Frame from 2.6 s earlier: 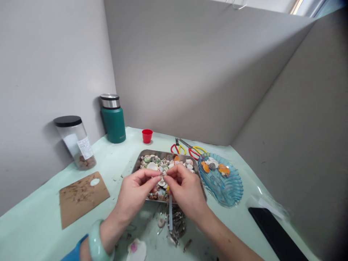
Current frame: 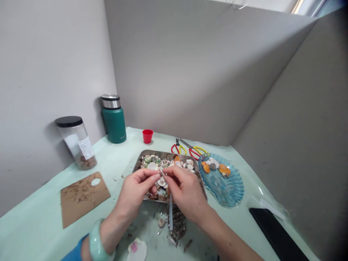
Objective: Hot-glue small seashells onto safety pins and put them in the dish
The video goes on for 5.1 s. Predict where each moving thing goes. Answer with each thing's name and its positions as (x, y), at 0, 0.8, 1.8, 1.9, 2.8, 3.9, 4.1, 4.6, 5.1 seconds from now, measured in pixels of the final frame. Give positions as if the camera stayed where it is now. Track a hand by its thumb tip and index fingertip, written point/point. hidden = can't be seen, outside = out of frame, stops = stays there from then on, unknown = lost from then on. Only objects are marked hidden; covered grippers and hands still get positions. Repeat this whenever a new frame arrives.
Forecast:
yellow hot glue gun: (170, 192) (170, 192) (175, 185) (178, 178) (188, 166) (188, 168) stops
silver safety pin: (162, 172) (165, 171) (156, 167) stops
left hand: (160, 176)/(159, 176) (160, 175)/(161, 174) (154, 169)/(153, 167) (154, 168)/(153, 167) (152, 167)/(152, 167) (153, 169)/(153, 168) stops
right hand: (167, 175)/(162, 175) (171, 170)/(169, 166) (185, 190)/(183, 185) (183, 184)/(182, 181) (183, 174)/(187, 188) (181, 178)/(192, 192) (181, 179)/(191, 193) (179, 180)/(190, 194) (178, 181)/(190, 194)

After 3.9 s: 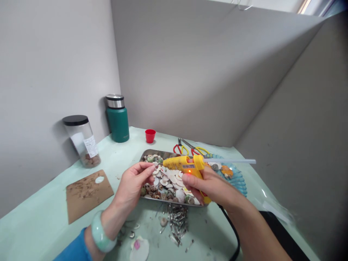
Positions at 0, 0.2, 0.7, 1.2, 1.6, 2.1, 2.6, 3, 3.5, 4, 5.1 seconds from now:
yellow hot glue gun: (189, 167) (188, 167) (187, 167) (187, 167) (187, 167) (189, 167) (187, 168) (187, 167) (189, 167) (189, 167) (172, 189)
silver safety pin: (157, 166) (157, 166) (158, 166) (158, 166) (158, 166) (157, 166) (157, 166) (158, 166) (157, 166) (157, 166) (163, 171)
left hand: (155, 168)/(155, 166) (156, 167)/(155, 166) (156, 168)/(155, 167) (156, 169)/(155, 168) (157, 169)/(155, 168) (157, 168)/(155, 168) (156, 168)/(154, 168) (157, 169)/(155, 168) (156, 169)/(154, 168) (155, 167)/(153, 168) (161, 174)/(160, 173)
right hand: (183, 177)/(194, 191) (182, 178)/(192, 192) (181, 179)/(192, 193) (180, 179)/(192, 193) (180, 178)/(193, 193) (182, 178)/(195, 194) (181, 180)/(195, 194) (180, 180)/(193, 194) (182, 177)/(194, 192) (183, 178)/(190, 192) (167, 178)/(164, 181)

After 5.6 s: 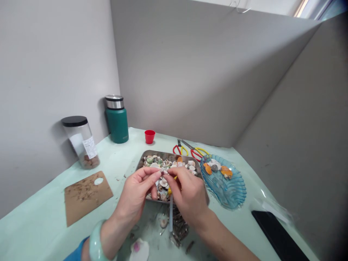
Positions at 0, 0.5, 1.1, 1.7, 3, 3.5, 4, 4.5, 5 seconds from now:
right hand: (169, 176)/(168, 175) (168, 178)/(169, 186) (170, 176)/(171, 186) (169, 177)/(170, 186) (170, 174)/(173, 184) (168, 175)/(167, 180) (174, 170)/(174, 183) (175, 171)/(175, 181) (173, 176)/(170, 178)

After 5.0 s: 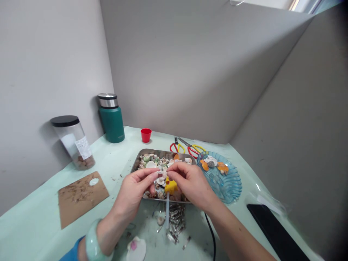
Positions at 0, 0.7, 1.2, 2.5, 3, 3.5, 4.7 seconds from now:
yellow hot glue gun: (172, 186) (172, 186) (182, 171) (189, 171) stops
silver safety pin: (162, 171) (155, 166) (151, 164) (155, 165) stops
left hand: (157, 172)/(159, 171) (153, 168)/(153, 167) (149, 166)/(150, 164) (153, 167)/(153, 166) stops
right hand: (171, 173)/(167, 176) (178, 185)/(180, 173) (188, 176)/(187, 176) (183, 182)/(183, 189) (182, 183)/(185, 191) (181, 183)/(183, 189) (180, 183)/(183, 189)

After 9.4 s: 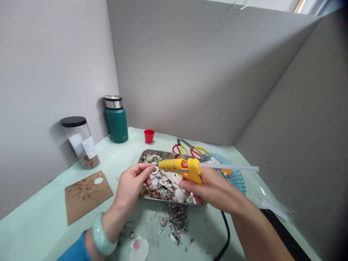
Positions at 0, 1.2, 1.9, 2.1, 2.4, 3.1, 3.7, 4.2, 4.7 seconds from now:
yellow hot glue gun: (185, 168) (185, 168) (184, 171) (181, 176) (175, 186) stops
silver safety pin: (156, 166) (155, 166) (152, 163) (150, 161) (151, 162) (148, 161) (152, 164) (155, 165) (155, 166)
left hand: (153, 167)/(154, 166) (153, 167)/(154, 166) (150, 164)/(150, 164) (149, 163)/(149, 162) (149, 162)/(149, 162) (145, 162)/(146, 161) (150, 165)/(151, 164) (154, 166)/(154, 164) (154, 167)/(155, 166)
right hand: (180, 183)/(185, 188) (180, 182)/(185, 187) (192, 176)/(191, 171) (192, 183)/(190, 176) (177, 179)/(174, 179) (157, 180)/(159, 179) (177, 171)/(177, 172) (166, 175)/(166, 179) (160, 176)/(162, 181)

